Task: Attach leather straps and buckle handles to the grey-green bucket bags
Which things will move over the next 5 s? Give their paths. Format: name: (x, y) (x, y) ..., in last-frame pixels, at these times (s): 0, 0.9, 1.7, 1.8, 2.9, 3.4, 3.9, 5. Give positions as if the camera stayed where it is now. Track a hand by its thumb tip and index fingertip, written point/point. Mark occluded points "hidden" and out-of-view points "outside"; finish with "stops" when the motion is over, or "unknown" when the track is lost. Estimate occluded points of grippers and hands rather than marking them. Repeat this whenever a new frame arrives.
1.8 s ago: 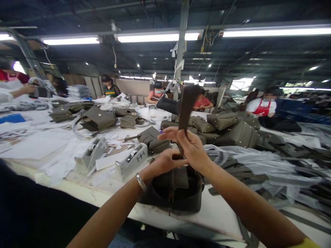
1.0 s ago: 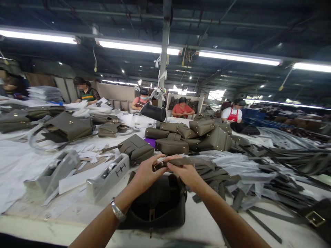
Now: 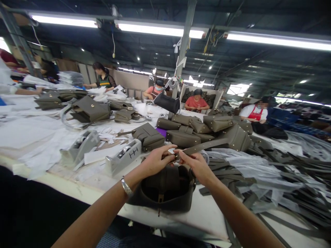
plastic-sleeved leather strap with buckle: (189, 151) (188, 152) (174, 156) (172, 153) (159, 157) (164, 168) (162, 172) (165, 184)
left hand: (176, 157)/(179, 147) (168, 166)/(171, 148) (161, 157)/(161, 149) (162, 158)/(161, 149) (158, 161)/(157, 153) (152, 169)/(153, 158) (155, 170)/(151, 162) (156, 172)/(152, 166)
right hand: (180, 152)/(179, 163) (200, 144)/(197, 147) (184, 148)/(183, 158) (180, 151)/(183, 162) (163, 162)/(158, 153) (161, 152)/(160, 159) (156, 160)/(161, 164) (156, 164)/(153, 162)

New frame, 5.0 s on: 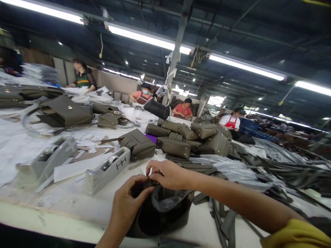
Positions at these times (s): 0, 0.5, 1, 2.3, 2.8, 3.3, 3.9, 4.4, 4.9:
grey-green bucket bag: (161, 210) (161, 210) (158, 210) (181, 201) (180, 221) (182, 224) (194, 230) (192, 221) (185, 211)
plastic-sleeved leather strap with buckle: (163, 198) (157, 194) (162, 193) (186, 154) (185, 166) (198, 195) (197, 164) (199, 162) (197, 166)
left hand: (151, 186)/(147, 178) (143, 184)/(139, 183) (130, 182)/(123, 195) (168, 169)/(164, 178) (162, 177)/(155, 190) (174, 191)/(167, 198) (164, 185)/(155, 195) (164, 183)/(159, 197) (175, 183)/(176, 195)
right hand: (152, 176)/(148, 174) (152, 183)/(148, 177) (156, 180)/(155, 175) (192, 158)/(184, 151) (189, 159)/(184, 160) (224, 199)/(212, 194) (224, 203)/(216, 199) (223, 153)/(217, 163) (208, 185)/(205, 192)

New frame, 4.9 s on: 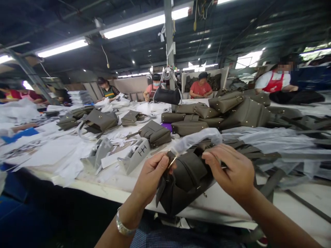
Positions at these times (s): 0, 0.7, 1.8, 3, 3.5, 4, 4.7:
grey-green bucket bag: (185, 180) (188, 187) (187, 186) (184, 183) (180, 170) stops
plastic-sleeved leather strap with buckle: (192, 139) (202, 146) (201, 137) (190, 132) (164, 137) (171, 138) (173, 138)
left hand: (168, 156)/(174, 168) (187, 161)/(187, 167) (180, 150)/(183, 149) (171, 169)/(170, 171) (174, 162)/(174, 164) (180, 169)/(179, 169) (183, 168)/(182, 166)
right hand: (204, 155)/(203, 162) (208, 139)/(194, 140) (173, 171)/(170, 168) (183, 178)/(176, 179) (194, 170)/(190, 162) (184, 179)/(182, 180) (184, 176)/(185, 184)

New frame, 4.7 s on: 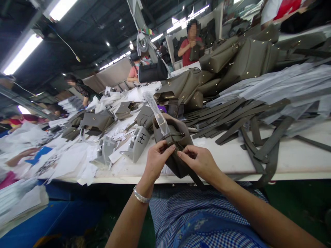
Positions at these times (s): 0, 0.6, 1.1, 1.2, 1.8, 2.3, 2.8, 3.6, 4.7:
plastic-sleeved leather strap with buckle: (159, 118) (159, 119) (153, 122) (152, 122) (155, 122) (157, 119) (160, 117) (162, 118) (165, 122)
awl with pale wrapped handle: hidden hidden (193, 128) (193, 128) (187, 122) (201, 148) (194, 157) (190, 159) (199, 139)
right hand: (179, 153)/(183, 160) (180, 149)/(185, 158) (180, 151)/(184, 159) (185, 143)/(186, 150) (186, 125)/(188, 124) (195, 154)/(196, 157) (186, 161)/(184, 162) (182, 162)/(179, 161) (193, 136)/(189, 130)

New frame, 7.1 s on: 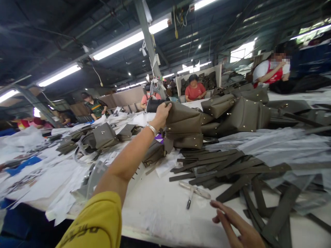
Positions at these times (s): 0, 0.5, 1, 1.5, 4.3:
grey-green bucket bag: (184, 121) (174, 189) (157, 202) (160, 202) (170, 214)
left hand: (173, 101)/(173, 102) (164, 190)/(163, 199) (151, 202)/(156, 194) (145, 148)/(158, 154) (197, 160)/(204, 163)
right hand: (218, 217)/(213, 202) (189, 200)/(175, 205) (173, 229)/(171, 223) (183, 223)/(180, 222) (202, 187)/(191, 176)

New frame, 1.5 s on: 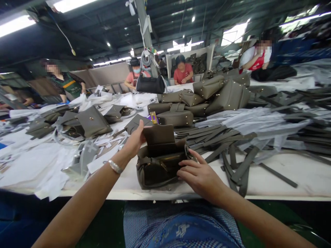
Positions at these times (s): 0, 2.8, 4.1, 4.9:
grey-green bucket bag: (163, 162) (174, 167) stops
plastic-sleeved leather strap with buckle: hidden (190, 149) (162, 153) (169, 147)
left hand: (144, 121)/(155, 128) (199, 123)/(201, 128) (141, 164)/(135, 171) (141, 152)/(163, 144)
right hand: (181, 176)/(178, 175) (202, 142)/(194, 135) (206, 136)/(198, 135) (205, 146)/(200, 143)

